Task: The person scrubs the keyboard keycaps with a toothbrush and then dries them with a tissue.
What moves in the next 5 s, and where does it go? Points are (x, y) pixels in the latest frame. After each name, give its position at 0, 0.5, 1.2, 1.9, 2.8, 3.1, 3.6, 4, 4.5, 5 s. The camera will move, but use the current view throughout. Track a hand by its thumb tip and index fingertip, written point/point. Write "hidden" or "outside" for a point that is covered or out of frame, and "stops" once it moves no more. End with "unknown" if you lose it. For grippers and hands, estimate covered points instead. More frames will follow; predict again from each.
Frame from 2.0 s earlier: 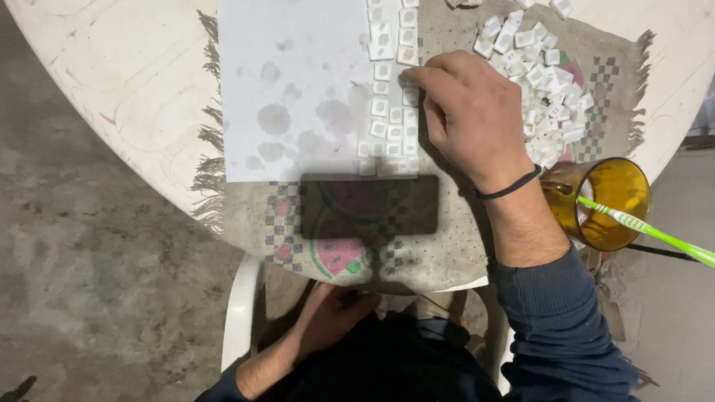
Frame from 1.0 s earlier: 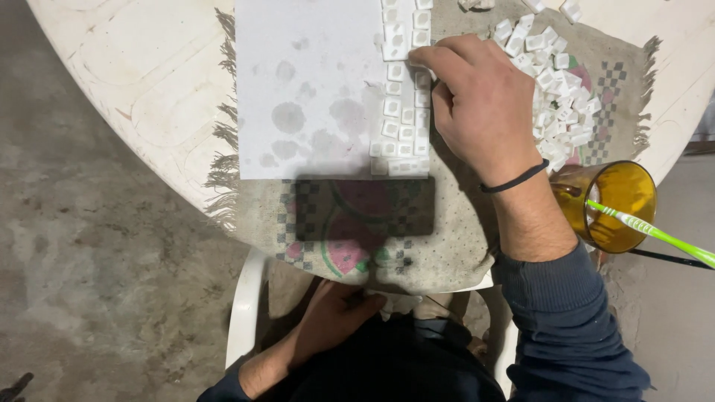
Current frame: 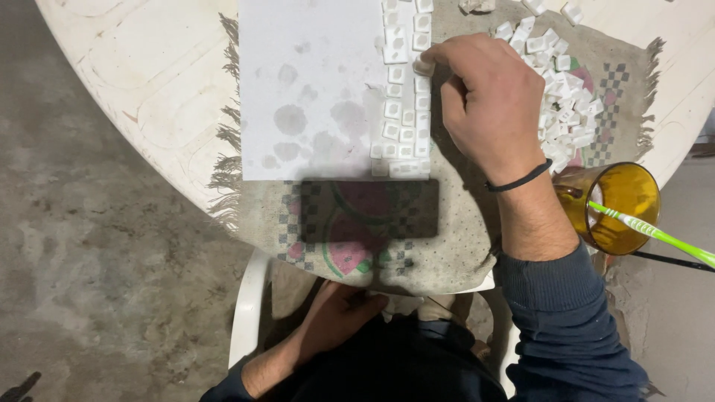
small white keycap: (423, 22) (423, 22) (423, 22) (423, 22) (420, 29) (422, 36) stops
small white keycap: (425, 6) (425, 6) (425, 6) (425, 6) (425, 6) (425, 6) (427, 7) (422, 14) (426, 21) hidden
left hand: (382, 302)/(382, 280) (381, 304)/(381, 280) (380, 304)/(383, 275) (381, 306)/(381, 280) (379, 307)/(380, 286) (379, 307)/(378, 290) stops
right hand: (463, 76)/(437, 63) (446, 66)/(423, 45) (445, 71)/(424, 52) (439, 64)/(424, 48) (452, 58)/(421, 28) (449, 61)/(426, 38) (462, 48)/(436, 13) (459, 42)/(426, 14) (460, 49)/(429, 21) (424, 62)/(424, 59)

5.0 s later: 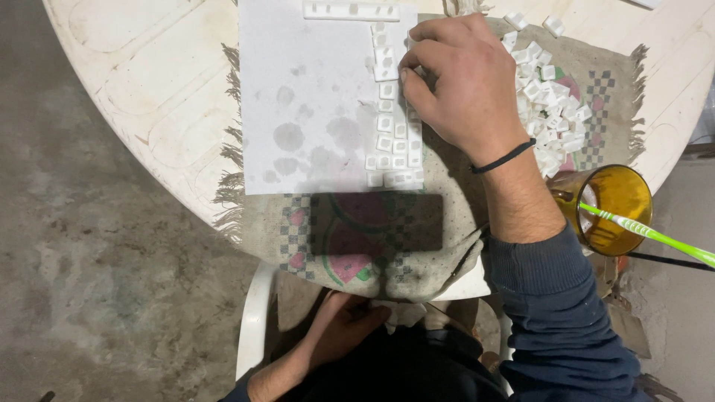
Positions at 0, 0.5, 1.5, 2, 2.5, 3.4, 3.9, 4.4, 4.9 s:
crumpled white tissue: (403, 315) (404, 315) (406, 315) (406, 315) (407, 315) (406, 315) (403, 315) (428, 350) (494, 354)
left hand: (384, 315)/(382, 300) (384, 317)/(384, 299) (386, 316)/(385, 295) (385, 315)/(384, 295) (386, 316)/(384, 295) (385, 315)/(384, 294) (381, 314)/(385, 293) (395, 329)/(409, 329) outside/(450, 288)
right hand: (415, 72)/(415, 70) (422, 76)/(414, 73) (427, 93)/(420, 93) (421, 102)/(420, 101) (421, 110)/(415, 106) (415, 123)/(409, 118) (435, 139)/(439, 124) (437, 370)/(438, 353) (462, 337)/(471, 337)

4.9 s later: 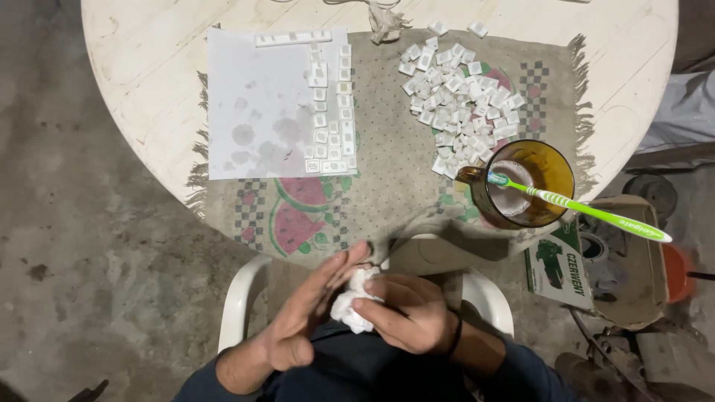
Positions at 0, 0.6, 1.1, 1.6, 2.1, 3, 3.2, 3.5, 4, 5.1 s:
green and white toothbrush: (575, 205) (575, 205) (575, 205) (543, 190) (553, 180) (528, 237) (546, 246) (543, 239) (552, 215) (527, 251)
crumpled white tissue: (355, 301) (389, 272) (261, 205) (276, 194) stops
wide white keycap: hidden hidden hidden hidden hidden (534, 228) (547, 212) (551, 207) (548, 183) (524, 163)
left hand: (301, 347)/(342, 253) (372, 290)/(379, 254) (238, 229)/(250, 188) (371, 226)/(377, 199) (438, 172)/(436, 157) (530, 241)/(540, 216) (544, 229)/(556, 197) (547, 217)/(562, 186) (548, 200)/(566, 180) (513, 170)/(526, 155)
right hand: (369, 308)/(363, 300) (388, 283)/(403, 252) (618, 310)/(637, 305) (607, 216)/(568, 189) (620, 181)/(613, 175) (545, 272)/(560, 248) (560, 274)/(580, 254) (564, 267)/(589, 251) (567, 247)/(588, 227) (523, 258)/(527, 250)

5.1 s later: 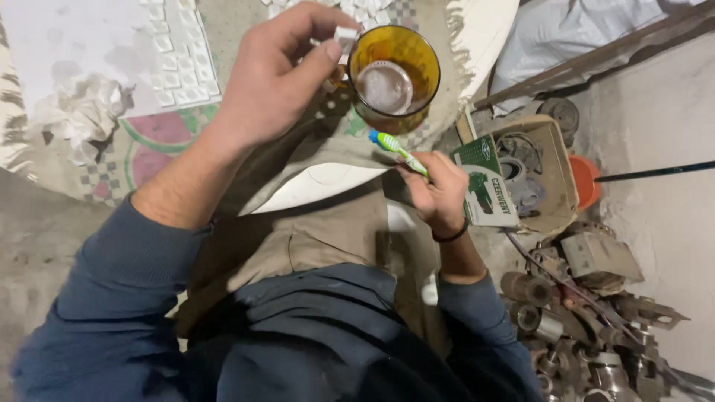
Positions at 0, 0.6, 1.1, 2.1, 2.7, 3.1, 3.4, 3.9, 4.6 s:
green and white toothbrush: (417, 166) (449, 98) (434, 81) (420, 82) (430, 83) (441, 99) (431, 105) (453, 40) (454, 42)
wide white keycap: (345, 40) (379, 32) (409, 36) (408, 28) (408, 21) (400, 36) (402, 15) (398, 69) (391, 11)
left hand: (334, 49)/(347, 32) (374, 43)/(386, 27) (404, 47)/(407, 28) (390, 43)/(416, 7) (393, 43)/outside (394, 52)/outside (392, 33)/outside (385, 75)/(388, 43) (390, 22)/(393, 11)
right hand: (405, 168)/(407, 159) (447, 129)/(460, 96) (428, 111)/(448, 70) (432, 98)/(437, 69) (429, 105)/(439, 72) (438, 118)/(452, 88) (433, 124)/(446, 94) (426, 74)/(419, 77) (460, 73)/(435, 60)

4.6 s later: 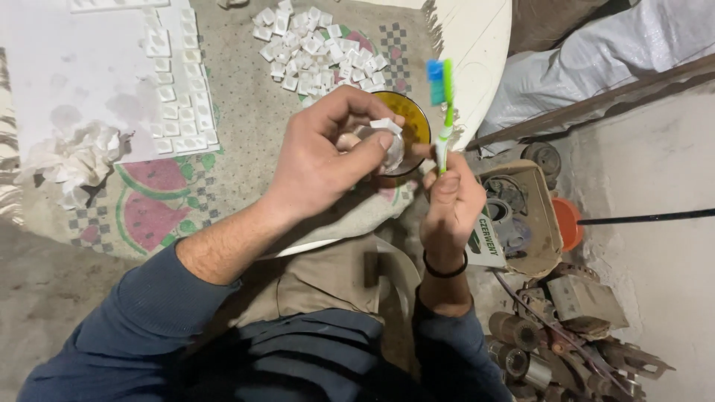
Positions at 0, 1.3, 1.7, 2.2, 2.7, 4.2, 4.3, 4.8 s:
green and white toothbrush: (444, 142) (435, 177) (431, 178) (431, 176) (430, 174) (399, 181) stops
wide white keycap: (385, 126) (390, 144) (394, 141) (397, 140) (366, 125) (351, 134) (347, 136) (341, 147)
left hand: (384, 137)/(388, 124) (379, 152)/(390, 137) (378, 154)/(394, 136) (381, 152)/(396, 134) (355, 130)/(364, 108) (356, 150)/(364, 124) (353, 153)/(362, 129) (345, 167)/(359, 151)
right hand: (449, 172)/(426, 153) (434, 186)/(438, 180) (427, 183)/(432, 178) (426, 182)/(429, 177) (425, 184)/(428, 182) (400, 192)/(398, 198) (398, 193)/(395, 198) (389, 188)/(388, 181)

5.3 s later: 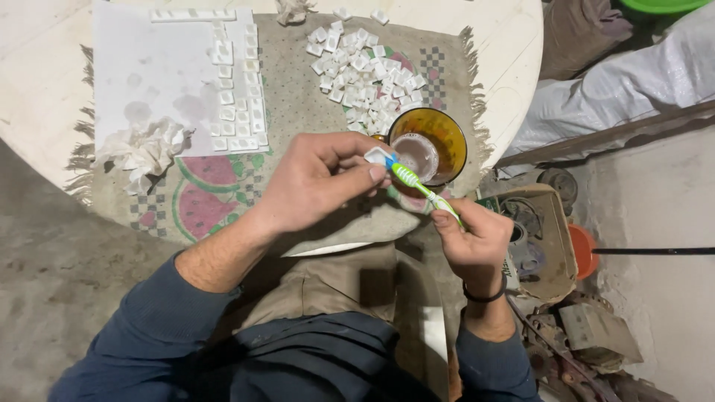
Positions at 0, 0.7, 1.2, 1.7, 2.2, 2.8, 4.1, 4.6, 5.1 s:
green and white toothbrush: (438, 202) (433, 203) (405, 213) (403, 213) (436, 218) (434, 222) (445, 206) (438, 205) (437, 213)
wide white keycap: (377, 157) (385, 174) (380, 170) (370, 166) (378, 185) (386, 184) (382, 190) (376, 180) (379, 187)
left hand: (382, 174)/(395, 161) (389, 189)/(399, 188) (383, 183)/(399, 165) (375, 179)/(387, 161) (376, 195)/(391, 182) (389, 196)/(402, 186) (373, 201)/(381, 195) (374, 197)/(378, 192) (374, 206)/(382, 198)
right hand: (435, 208)/(443, 202) (424, 209)/(436, 204) (401, 219)/(394, 222) (399, 223)/(400, 228) (440, 224)/(459, 222) (432, 227)/(448, 227) (456, 211)/(461, 203) (441, 210)/(447, 207) (443, 216)/(450, 215)

